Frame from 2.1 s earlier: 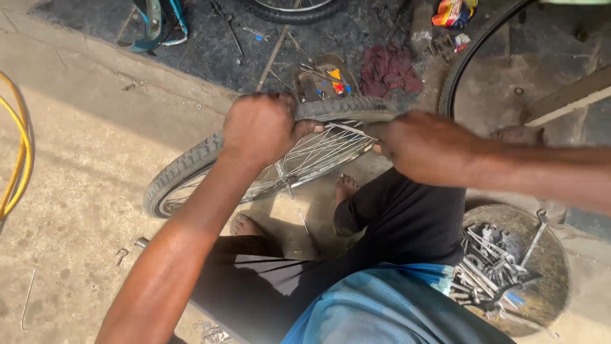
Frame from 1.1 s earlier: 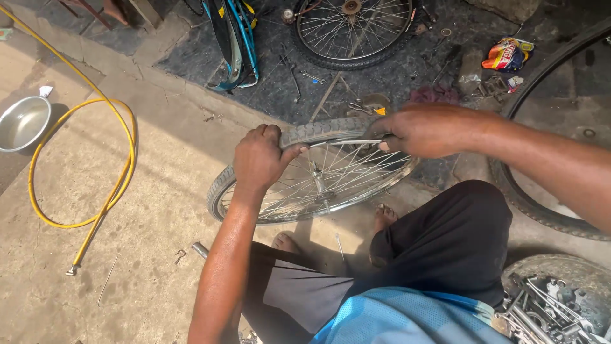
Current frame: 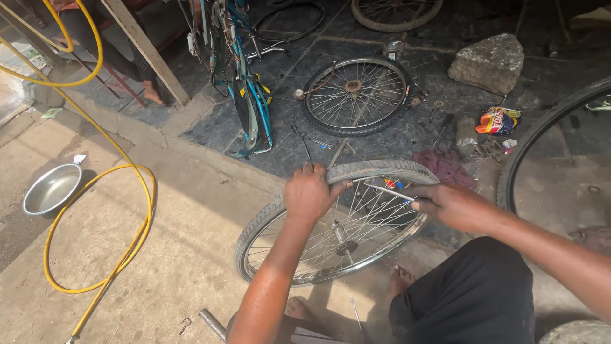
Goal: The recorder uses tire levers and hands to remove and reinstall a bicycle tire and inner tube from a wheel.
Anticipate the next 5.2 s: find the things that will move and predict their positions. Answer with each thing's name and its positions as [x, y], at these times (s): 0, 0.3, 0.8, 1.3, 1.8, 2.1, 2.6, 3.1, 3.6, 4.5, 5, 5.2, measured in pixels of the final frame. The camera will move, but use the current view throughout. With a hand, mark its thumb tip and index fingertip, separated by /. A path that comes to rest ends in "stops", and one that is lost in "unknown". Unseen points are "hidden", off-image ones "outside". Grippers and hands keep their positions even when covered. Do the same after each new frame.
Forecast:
spoked bicycle wheel with grey tire: [337, 226] [332, 224] [330, 222] [342, 235] [282, 233] [291, 218] [295, 214] [293, 231] [288, 222] [288, 221] [287, 217] [300, 217]
metal tire lever: [390, 192] [382, 190] [377, 188] [356, 226] [348, 217] [342, 196] [341, 187] [332, 223] [347, 215] [315, 236] [312, 189] [328, 251]
left hand: [351, 185]/[321, 175] [356, 190]/[327, 176] [362, 191]/[335, 181] [357, 202]/[334, 183] [283, 200]/[259, 197] [300, 192]/[276, 187] [306, 194]/[283, 189] [281, 208]/[263, 191] [281, 193]/[254, 195] [264, 197]/[244, 185] [277, 194]/[254, 193] [279, 199]/[259, 182]
right hand: [413, 208]/[404, 194] [411, 191]/[393, 182] [398, 186]/[402, 186] [361, 240]/[359, 227] [371, 236]/[366, 219] [364, 204]/[358, 194] [364, 187]/[358, 182] [322, 253]/[326, 240] [369, 234]/[360, 215] [333, 254]/[331, 245] [336, 218]/[337, 211] [336, 265]/[339, 262]

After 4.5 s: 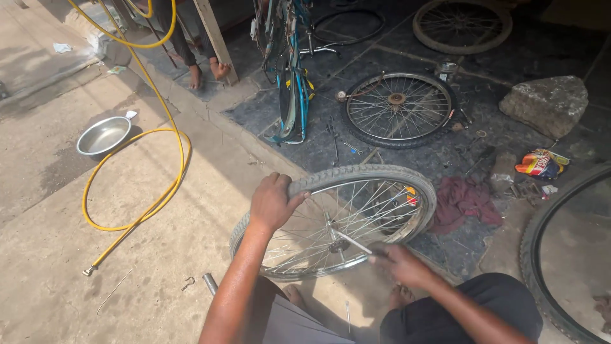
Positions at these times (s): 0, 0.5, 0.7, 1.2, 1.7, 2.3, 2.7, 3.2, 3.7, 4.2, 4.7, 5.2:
spoked bicycle wheel with grey tire: [333, 225] [332, 220] [348, 223] [325, 236] [328, 254] [342, 209] [337, 222] [341, 204] [341, 229] [350, 209] [346, 216] [344, 216]
metal tire lever: [352, 242] [359, 195] [361, 258] [382, 240] [372, 238] [367, 204] [347, 205] [400, 230] [400, 207] [376, 226] [368, 224] [399, 206]
left hand: [313, 197]/[294, 182] [327, 196]/[303, 191] [330, 201]/[311, 182] [281, 234]/[259, 229] [319, 237]/[288, 228] [289, 200]/[269, 194] [296, 203]/[277, 200] [268, 206]/[260, 202] [347, 203]/[320, 193] [315, 192]/[296, 182] [319, 192]/[300, 181] [312, 202]/[289, 198]
right hand: [369, 263]/[366, 253] [381, 229]/[382, 221] [368, 274]/[371, 271] [401, 269]/[398, 254] [394, 246]/[398, 240] [393, 222]/[390, 212] [370, 234]/[367, 217] [409, 257]/[407, 250] [424, 214]/[423, 211] [392, 256]/[390, 246] [380, 246]/[386, 243] [420, 227]/[418, 220]

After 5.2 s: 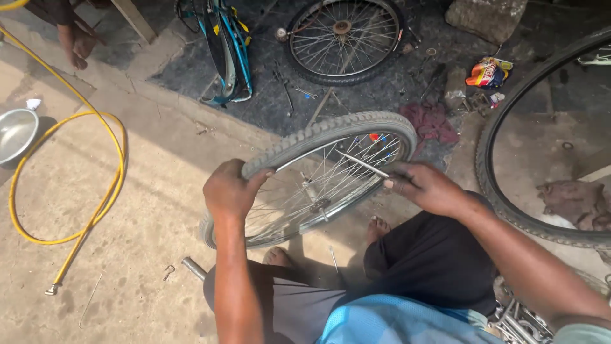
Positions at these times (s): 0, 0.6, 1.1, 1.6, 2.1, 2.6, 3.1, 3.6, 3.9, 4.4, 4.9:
spoked bicycle wheel with grey tire: [308, 183] [304, 188] [314, 199] [317, 200] [317, 198] [310, 190] [302, 204] [309, 199] [307, 181] [311, 185] [314, 181]
metal tire lever: [364, 164] [352, 147] [331, 230] [322, 172] [333, 204] [331, 208] [335, 174] [326, 232] [322, 173] [324, 150] [307, 155]
left hand: [271, 174]/[245, 173] [298, 165]/[266, 163] [299, 168]/[275, 149] [287, 182]/[260, 175] [292, 171]/[267, 160] [225, 186]/[225, 187] [272, 164]/[255, 177] [276, 161]/[261, 163] [239, 175]/[231, 178] [268, 165]/[257, 175] [263, 160]/[254, 168]
right hand: [387, 183]/[384, 175] [377, 148]/[381, 144] [341, 235]/[341, 233] [351, 172]/[352, 165] [338, 218]/[336, 215] [358, 216]/[351, 206] [357, 169]/[361, 164] [337, 243]/[337, 234] [349, 185]/[345, 173] [354, 149]/[361, 151] [345, 171]/[342, 160]

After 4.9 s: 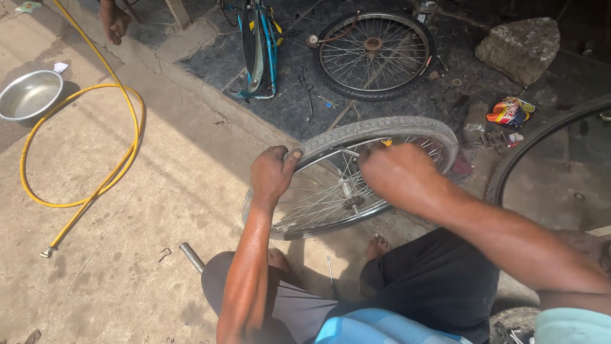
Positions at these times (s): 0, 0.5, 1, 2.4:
spoked bicycle wheel with grey tire: [347, 180] [347, 196] [355, 189] [366, 180]
metal tire lever: [349, 152] [329, 199] hidden [369, 284]
left hand: [301, 153]/[290, 161] [379, 158]/[360, 146] [350, 184]/[341, 156] [339, 137]/[328, 137]
right hand: [384, 172]/[381, 161] [331, 215]/[326, 206] [286, 220]/[284, 212] [323, 183]/[315, 182]

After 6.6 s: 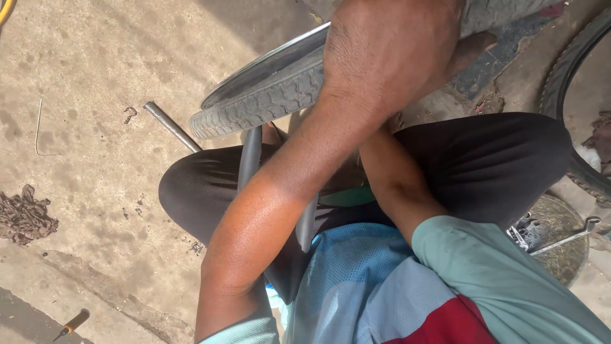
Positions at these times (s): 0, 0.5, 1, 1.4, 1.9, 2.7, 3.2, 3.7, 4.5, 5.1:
spoked bicycle wheel with grey tire: [348, 62] [373, 70] [369, 25] [383, 6] [389, 38] [423, 25] outside outside outside outside
black rubber inner tube: [252, 162] [250, 162] [399, 167] [329, 162] [338, 111] [347, 70] [365, 58] [375, 39] [373, 36] [364, 37]
left hand: [486, 32]/[434, 2] [458, 54]/[440, 9] outside [237, 64]/[192, 15] outside outside outside outside outside outside
right hand: [323, 94]/[327, 108] [339, 152]/[332, 147] [455, 82]/[464, 65] [431, 84]/[440, 70] [415, 104]/[420, 97] [365, 116]/[363, 115] [285, 123]/[290, 127] outside outside outside

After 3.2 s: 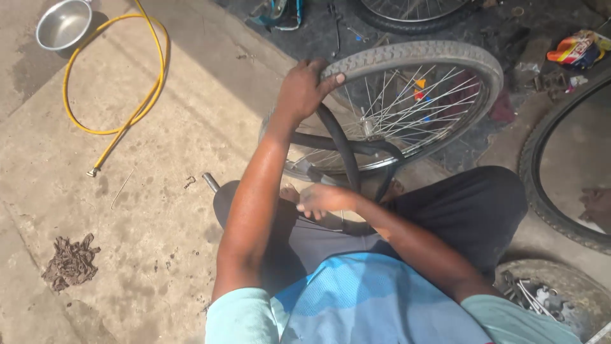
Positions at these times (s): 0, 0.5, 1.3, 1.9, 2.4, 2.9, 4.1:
spoked bicycle wheel with grey tire: [377, 117] [390, 117] [388, 115] [387, 119] [387, 115] [389, 115] [391, 110]
black rubber inner tube: [349, 162] [363, 155] [359, 152] [357, 154] [356, 151] [357, 153] [362, 150]
left hand: [343, 78]/[325, 69] [356, 98]/[332, 66] [358, 92]/[323, 74] [357, 93]/[325, 74] [358, 93]/[327, 78] [360, 94]/[328, 83] [360, 90]/[326, 71]
right hand: [300, 207]/[304, 212] [296, 113]/[294, 108] [290, 117]/[286, 109] [285, 128]/[283, 116] [292, 117]/[286, 112] [286, 127]/[284, 115] [289, 119]/[289, 110]

